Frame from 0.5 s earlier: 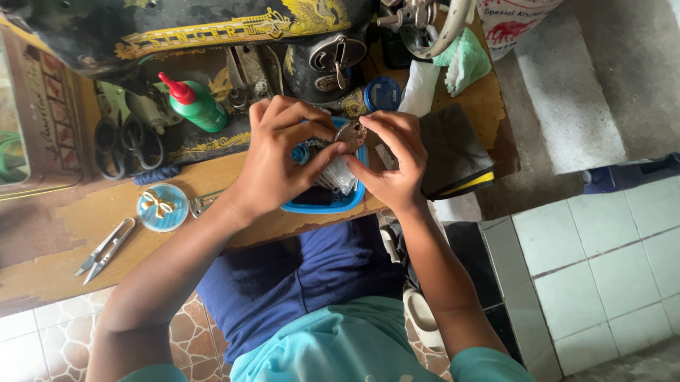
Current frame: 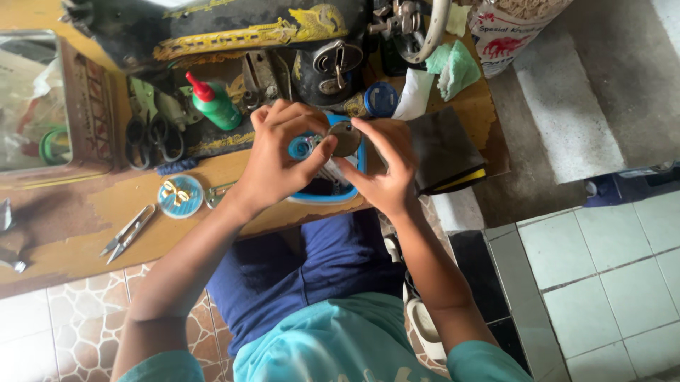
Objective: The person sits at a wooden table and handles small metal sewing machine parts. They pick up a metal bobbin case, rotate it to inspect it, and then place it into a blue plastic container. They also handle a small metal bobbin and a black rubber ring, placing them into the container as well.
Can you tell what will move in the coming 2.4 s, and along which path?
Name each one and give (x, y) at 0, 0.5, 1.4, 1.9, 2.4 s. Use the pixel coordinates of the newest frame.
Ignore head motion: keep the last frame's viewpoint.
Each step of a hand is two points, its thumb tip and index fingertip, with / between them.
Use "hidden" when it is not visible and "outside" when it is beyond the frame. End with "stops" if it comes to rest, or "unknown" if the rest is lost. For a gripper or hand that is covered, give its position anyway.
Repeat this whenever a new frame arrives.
round metal sewing machine plate: (343, 139) (287, 186) (317, 161) (294, 173) (293, 160)
left hand: (333, 145)/(324, 139) (278, 181)/(273, 181) (304, 191)/(299, 167) (290, 207)/(283, 168) (290, 200)/(279, 163)
right hand: (337, 154)/(355, 119) (287, 203)/(289, 166) (314, 177)/(320, 147) (294, 189)/(301, 158) (291, 174)/(299, 149)

